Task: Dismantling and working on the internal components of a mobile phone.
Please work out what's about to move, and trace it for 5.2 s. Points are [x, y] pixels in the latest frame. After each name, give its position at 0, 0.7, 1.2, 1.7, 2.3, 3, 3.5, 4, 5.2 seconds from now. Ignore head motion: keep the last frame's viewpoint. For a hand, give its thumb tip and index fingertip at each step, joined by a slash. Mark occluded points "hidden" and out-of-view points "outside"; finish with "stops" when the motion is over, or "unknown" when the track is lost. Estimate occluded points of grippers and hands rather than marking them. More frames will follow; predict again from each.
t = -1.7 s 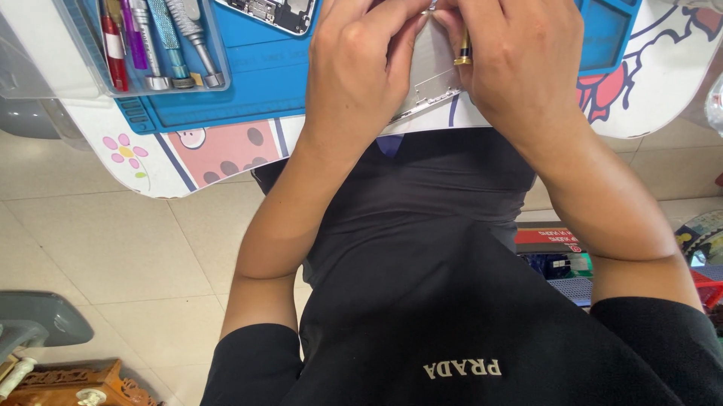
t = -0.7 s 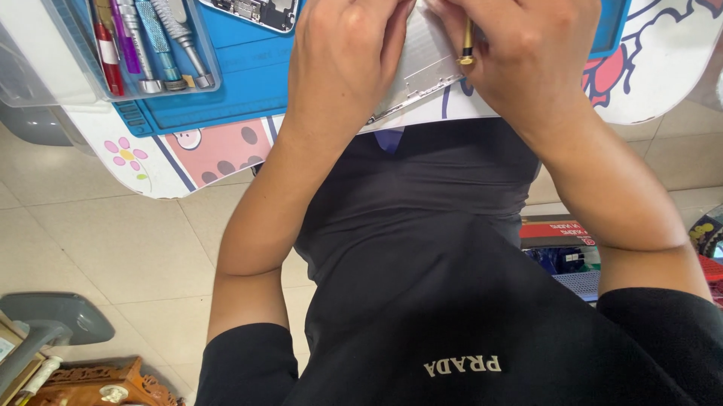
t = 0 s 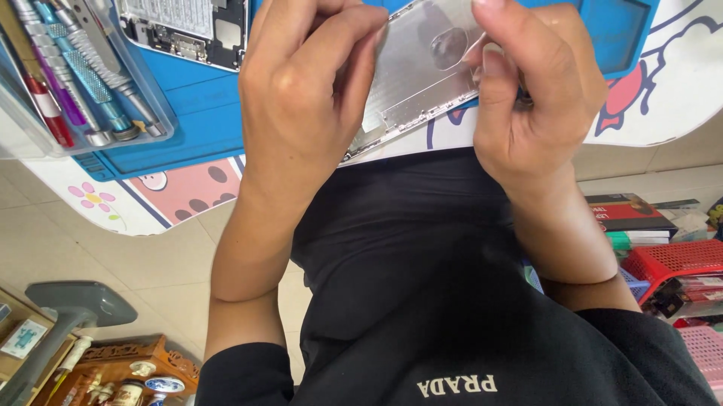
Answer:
silver phone back housing: [413, 70] [420, 51] [421, 51] [422, 51] [422, 57] [410, 81] [411, 93] [406, 105] [392, 103]
gold precision screwdriver: [515, 77] [462, 78] [457, 74] [456, 71] [454, 74] [447, 90] [442, 100] [440, 108] [429, 107]
left hand: [374, 30]/[373, 14] [372, 28]/[376, 2] [371, 30]/[375, 4] [372, 31]/[377, 5] [375, 31]/[377, 10] [376, 38]/[378, 28] [378, 46]/[377, 34] [368, 54]/[367, 47] [366, 50]/[358, 41]
right hand: [502, 60]/[490, 16] [469, 90]/[454, 66] [467, 89]/[445, 67] [468, 89]/[444, 64] [461, 83]/[447, 59] [444, 94]/[475, 59] [431, 88]/[464, 69] [426, 101]/[457, 81] [419, 100]/[440, 76]

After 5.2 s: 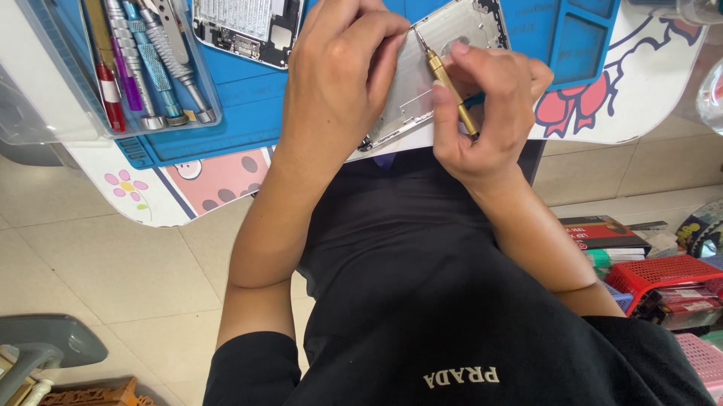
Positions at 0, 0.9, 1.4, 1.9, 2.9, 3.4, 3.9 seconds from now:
silver phone back housing: [418, 79] [422, 79] [433, 75] [422, 94] [318, 183] [336, 151] [339, 130]
gold precision screwdriver: [446, 82] [450, 80] [520, 88] [532, 79] [516, 53] [529, 49] [553, 67]
left hand: [401, 37]/[396, 29] [401, 38]/[399, 29] [445, 129]/[424, 8] [414, 149]/[411, 12] [274, 222]/[351, 99] [394, 208]/[324, 95] [397, 206]/[329, 78]
right hand: [436, 83]/[459, 50] [439, 79]/[466, 51] [502, 91]/[530, 75] [529, 97]/[534, 62] [531, 48]/[529, 38] [538, 64]/[545, 28] [557, 74]/[531, 74]

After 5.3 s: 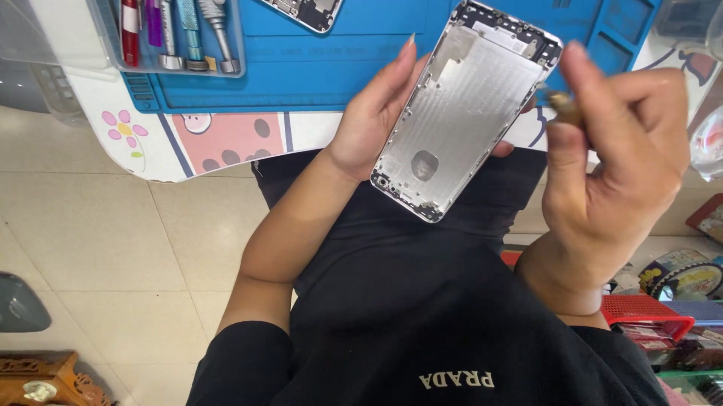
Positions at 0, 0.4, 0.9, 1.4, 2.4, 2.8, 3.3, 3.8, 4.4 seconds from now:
silver phone back housing: [465, 111] [471, 121] [475, 122] [478, 121] [467, 111] [466, 119] stops
gold precision screwdriver: [565, 108] [482, 119] [482, 118] [486, 116] [472, 118] [471, 116] [466, 119] stops
left hand: [410, 48]/[495, 51] [412, 64]/[467, 58] [414, 70]/[460, 60] [414, 68]/[462, 57] [410, 60]/[467, 68] [412, 65]/[461, 66] [412, 72]/[455, 61] [412, 71]/[457, 64] [406, 67]/[452, 62]
right hand: [545, 113]/[570, 86] [490, 131]/[502, 120] [494, 132]/[496, 122] [495, 126]/[501, 121] [487, 129]/[485, 112] [488, 131]/[486, 107] [480, 138]/[492, 96] [479, 137]/[487, 90] [474, 137]/[475, 94]

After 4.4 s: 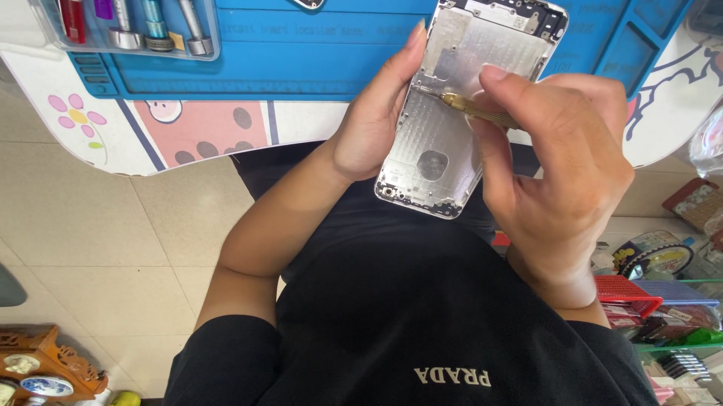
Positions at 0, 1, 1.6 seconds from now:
silver phone back housing: [469, 104] [467, 96] [434, 71]
gold precision screwdriver: [474, 108] [490, 110] outside
left hand: [407, 41]/[462, 34] [404, 26]/[480, 32] [356, 7]/[489, 23]
right hand: [486, 131]/[495, 84] [495, 118]/[517, 85] [616, 2]/outside

